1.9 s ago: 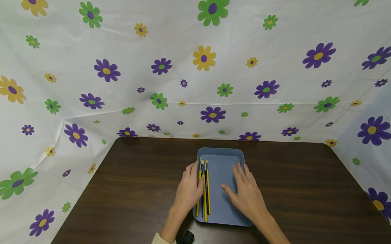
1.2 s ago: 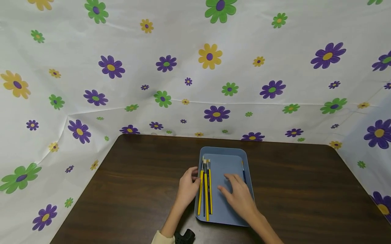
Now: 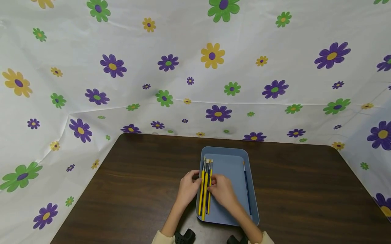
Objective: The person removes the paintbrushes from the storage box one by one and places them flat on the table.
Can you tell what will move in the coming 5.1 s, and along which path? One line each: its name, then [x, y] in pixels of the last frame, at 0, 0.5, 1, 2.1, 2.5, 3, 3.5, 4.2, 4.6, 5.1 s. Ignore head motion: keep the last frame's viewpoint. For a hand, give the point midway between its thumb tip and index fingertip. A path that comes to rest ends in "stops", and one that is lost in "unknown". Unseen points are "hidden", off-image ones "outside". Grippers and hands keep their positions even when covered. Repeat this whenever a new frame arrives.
thin yellow paintbrush: [210, 186] [207, 186] [205, 186] [216, 179] [224, 173] [238, 168] [254, 167] [266, 177] [267, 180] [268, 180]
right hand: [212, 185] [209, 184] [207, 184] [218, 177] [226, 172] [240, 165] [256, 165] [270, 176] [272, 181] [273, 183]

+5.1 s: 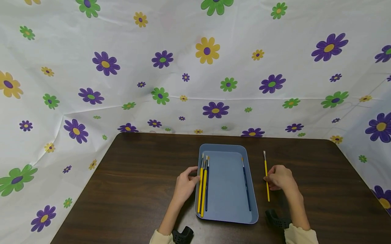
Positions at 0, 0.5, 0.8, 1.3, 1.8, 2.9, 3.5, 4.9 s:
right hand: [272, 179] [272, 175] [271, 169] [262, 163] [256, 158] [214, 172] [209, 178] [204, 183]

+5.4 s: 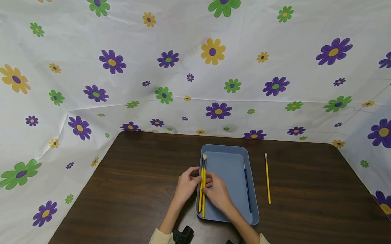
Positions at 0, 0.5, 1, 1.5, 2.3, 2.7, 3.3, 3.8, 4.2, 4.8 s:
wide flat yellow paintbrush: [204, 185] [205, 186] [207, 184] [211, 181] [230, 170] [240, 166] [257, 165] [263, 169] [268, 170] [272, 175]
right hand: [206, 183] [207, 183] [209, 182] [213, 179] [233, 167] [244, 163] [262, 162] [268, 166] [274, 168] [279, 172]

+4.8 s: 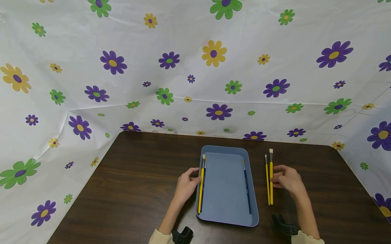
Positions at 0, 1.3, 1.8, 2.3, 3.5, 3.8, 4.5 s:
right hand: [278, 174] [277, 178] [277, 176] [280, 172] [271, 159] [261, 160] [236, 168]

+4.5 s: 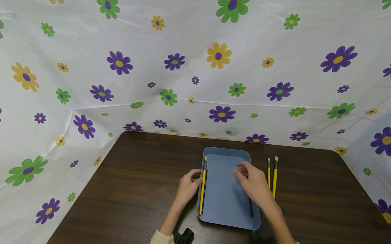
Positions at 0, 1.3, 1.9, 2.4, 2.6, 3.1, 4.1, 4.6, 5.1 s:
medium yellow paintbrush: [203, 186] [203, 186] [203, 184] [203, 184] [204, 185] [204, 184] [208, 182] [212, 179] [223, 172]
right hand: [238, 170] [210, 187] [206, 189] [205, 190] [206, 190] [206, 190] [210, 187] [215, 183] [226, 175]

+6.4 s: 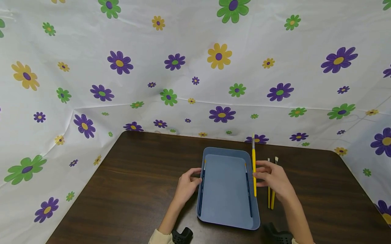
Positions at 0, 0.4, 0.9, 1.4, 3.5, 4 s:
medium yellow paintbrush: [254, 165] [261, 167] [271, 170] [280, 176] [281, 187] [282, 187]
right hand: [258, 169] [266, 171] [276, 174] [286, 179] [289, 189] [289, 189]

